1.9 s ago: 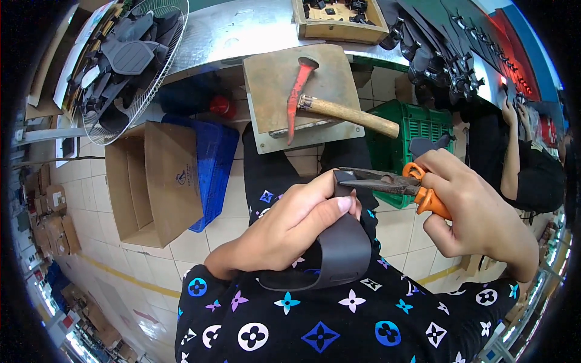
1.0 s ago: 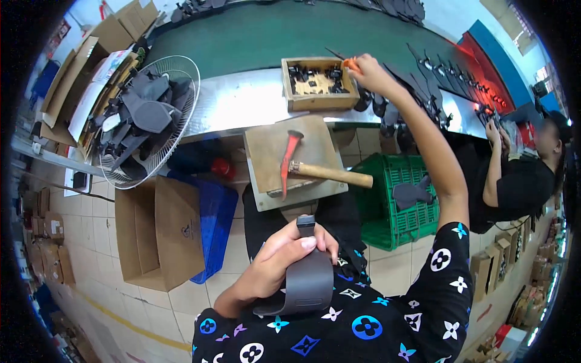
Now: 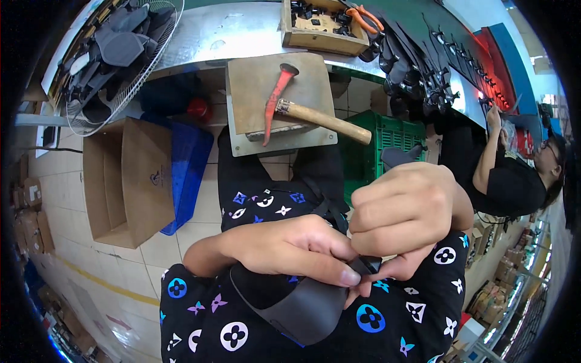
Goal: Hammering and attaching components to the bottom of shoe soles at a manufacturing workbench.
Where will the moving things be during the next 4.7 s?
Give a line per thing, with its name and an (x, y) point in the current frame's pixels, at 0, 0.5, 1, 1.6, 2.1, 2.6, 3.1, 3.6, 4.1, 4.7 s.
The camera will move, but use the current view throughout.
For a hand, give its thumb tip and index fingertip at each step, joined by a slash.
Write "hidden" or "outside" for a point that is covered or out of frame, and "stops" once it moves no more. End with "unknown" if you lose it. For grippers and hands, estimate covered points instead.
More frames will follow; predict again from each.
red-headed hammer with wooden handle: (300, 112) (300, 112) (300, 112) (300, 112) (300, 112) (365, 187) (389, 155) (403, 85) (325, 37) (284, 54)
black heeled shoe sole: (309, 307) (318, 280) hidden hidden hidden hidden hidden hidden hidden hidden
black heeled shoe sole: hidden hidden hidden (446, 61) (338, 2) (289, 106) (290, 99) (290, 99) (271, 115) (286, 126)
small black heel tip: hidden hidden hidden hidden hidden hidden hidden (353, 103) (295, 53) hidden
left hand: (355, 281)/(361, 295) (344, 241)/(339, 241) (71, 83)/(50, 94) (151, 61)/(141, 50) (246, 45)/(240, 32) (273, 77)/(254, 47) (336, 24)/(342, 17) (323, 120)/(353, 117) (289, 64)/(286, 52) (285, 76)/(282, 63)
right hand: (374, 268)/(361, 240) (367, 234)/(348, 198) (443, 69)/(449, 66) (444, 68)/(447, 69) (339, 121)/(340, 50) (361, 194)/(365, 188) (374, 149)/(368, 145) (365, 104)/(356, 98) (307, 58)/(305, 54) (292, 68)/(298, 55)

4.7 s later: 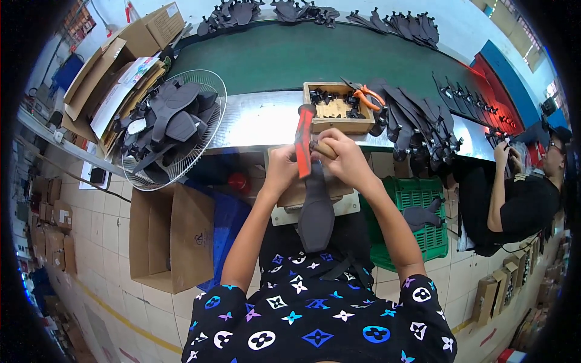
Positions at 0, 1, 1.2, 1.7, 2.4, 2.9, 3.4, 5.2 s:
red-headed hammer with wooden handle: (310, 143) (343, 160) (369, 163) (316, 166) (322, 178) stops
black heeled shoe sole: (316, 201) (315, 201) (316, 200) (323, 259) (321, 311) (328, 311) (335, 292) hidden
small black heel tip: hidden hidden (312, 154) (333, 216) (359, 280) (353, 269) hidden hidden
left hand: (312, 161)/(309, 150) (313, 177)/(290, 132) (314, 176)/(302, 134) (333, 231)/(339, 231) (342, 289)/(348, 296) (339, 284)/(330, 285) (336, 265)/(338, 250) (301, 144)/(274, 100)
right hand: (316, 155)/(320, 144) (346, 180)/(342, 162) (357, 182)/(358, 163) (333, 182)/(326, 163) (356, 285)/(353, 268) (359, 278)/(340, 255) (334, 256)/(319, 245) (366, 106)/(362, 103)

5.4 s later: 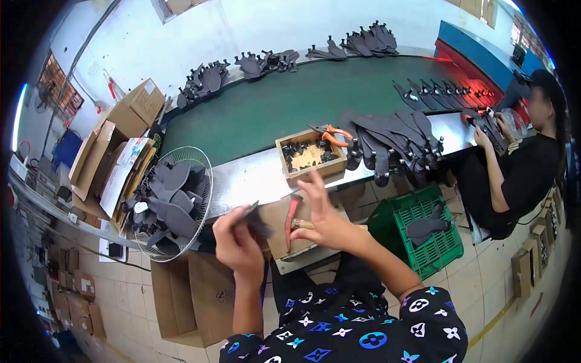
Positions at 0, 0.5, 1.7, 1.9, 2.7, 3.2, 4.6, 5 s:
red-headed hammer with wooden handle: (303, 225) (402, 270) (373, 210) (351, 200) (303, 195) (303, 199) (359, 181) (332, 207)
black heeled shoe sole: (254, 221) (293, 238) (287, 216) (293, 236) (316, 240) (318, 243) (316, 241) (313, 238)
small black heel tip: hidden hidden (323, 225) (320, 208) hidden hidden (297, 201) (300, 203)
left hand: (239, 220)/(233, 210) (284, 207)/(269, 189) (312, 230)/(315, 222) (295, 213)/(282, 203) (300, 207)/(293, 197) (299, 208)/(293, 197) (302, 211)/(290, 188) (302, 210)/(300, 201)
right hand: (289, 226)/(306, 178) (389, 270)/(391, 280) (331, 231)/(327, 216) (324, 213)/(324, 204) (307, 206)/(302, 194) (314, 204)/(304, 194) (351, 214)/(350, 184) (327, 220)/(326, 208)

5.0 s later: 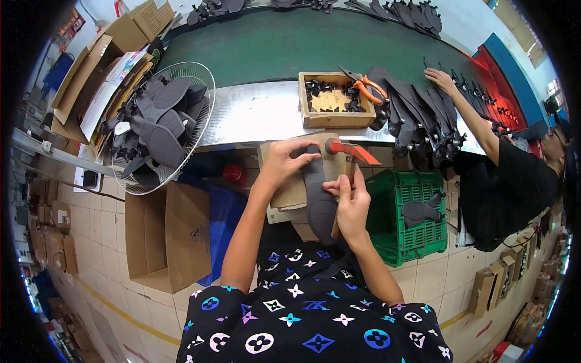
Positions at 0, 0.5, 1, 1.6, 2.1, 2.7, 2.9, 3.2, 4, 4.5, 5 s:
red-headed hammer with wooden handle: (350, 163) (355, 166) (349, 161) (351, 150) (323, 165) (322, 172) (322, 172) (322, 172) (345, 163) (448, 172) (357, 169)
black heeled shoe sole: (319, 192) (321, 196) (321, 197) (326, 234) (320, 281) (332, 301) (339, 302) (342, 295) (309, 230) (319, 198) (325, 201)
small black heel tip: (313, 149) (312, 150) (319, 169) (329, 196) (324, 231) (349, 259) (356, 261) (353, 252) (282, 172) (302, 152) (307, 152)
left hand: (314, 157)/(314, 146) (316, 172)/(292, 121) (314, 174)/(293, 129) (323, 211)/(322, 203) (323, 249)/(318, 254) (341, 278)/(354, 283) (346, 277)/(361, 286) (345, 266)/(361, 277) (298, 182)/(300, 170) (304, 170)/(295, 147) (309, 173)/(299, 147)
right hand: (343, 176)/(342, 162) (349, 183)/(351, 165) (349, 177)/(350, 160) (353, 170)/(353, 142) (327, 180)/(328, 162) (372, 243)/(330, 253) (387, 248)/(338, 263) (379, 243)/(330, 258) (356, 188)/(361, 181) (386, 217)/(388, 195) (364, 204)/(362, 193)

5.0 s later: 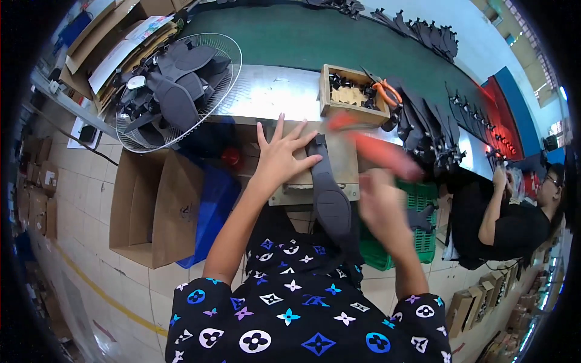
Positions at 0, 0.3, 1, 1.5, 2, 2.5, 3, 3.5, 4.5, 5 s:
red-headed hammer with wooden handle: (372, 154) (404, 137) (327, 166) (327, 166) (327, 166) (327, 166) (332, 186) (409, 248) (431, 173) (357, 120)
black heeled shoe sole: (329, 191) (322, 193) (340, 282) (323, 234) (190, 102) hidden hidden hidden hidden hidden
black heeled shoe sole: hidden hidden hidden hidden (453, 134) (415, 114) (304, 168) (314, 181) (314, 181) (320, 178)
small black heel tip: (320, 140) (324, 159) (358, 238) (315, 177) hidden hidden hidden hidden hidden hidden
left hand: (318, 160)/(312, 134) (318, 169)/(318, 159) (351, 255)/(360, 258) (308, 189)/(314, 192) (182, 109)/(166, 96) (361, 141)/(362, 112) (309, 137)/(294, 126) (355, 103)/(358, 97) (368, 181)/(385, 170) (319, 131)/(307, 116)
right hand: (376, 187)/(375, 177) (382, 166)/(386, 157) (384, 232)/(338, 237) (371, 194)/(350, 177) (439, 136)/(442, 135) (429, 122)/(420, 122) (354, 215)/(364, 205) (391, 242)/(388, 242) (381, 186)/(383, 163) (339, 144)/(341, 134)

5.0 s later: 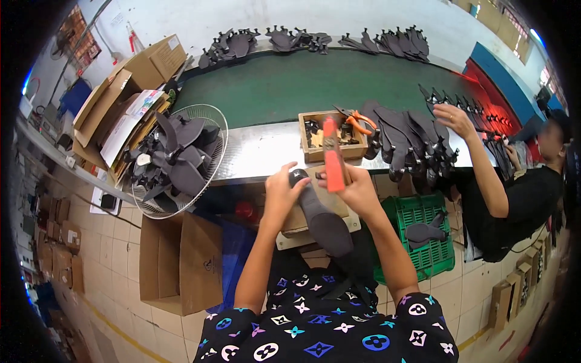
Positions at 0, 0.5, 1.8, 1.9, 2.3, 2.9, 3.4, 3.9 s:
red-headed hammer with wooden handle: (336, 159) (312, 155) (341, 167) (343, 171) (413, 159) (337, 171) (309, 203) (309, 204)
black heeled shoe sole: (320, 216) (327, 222) (328, 224) (326, 223) (325, 221) (328, 226) (332, 305) (355, 334)
small black heel tip: hidden hidden (310, 179) (309, 178) (308, 176) (307, 182) (333, 253) (352, 275)
left hand: (307, 176)/(295, 164) (312, 184)/(307, 172) (308, 186)/(309, 176) (308, 184)/(309, 175) (310, 189)/(298, 165) (310, 191)/(307, 178) (336, 267)/(334, 276) (344, 292)/(345, 290)
right hand: (323, 186)/(324, 176) (313, 176)/(312, 170) (343, 193)/(340, 180) (346, 195)/(343, 179) (375, 197)/(372, 169) (340, 193)/(341, 184) (327, 221)/(321, 205) (355, 283)/(338, 273)

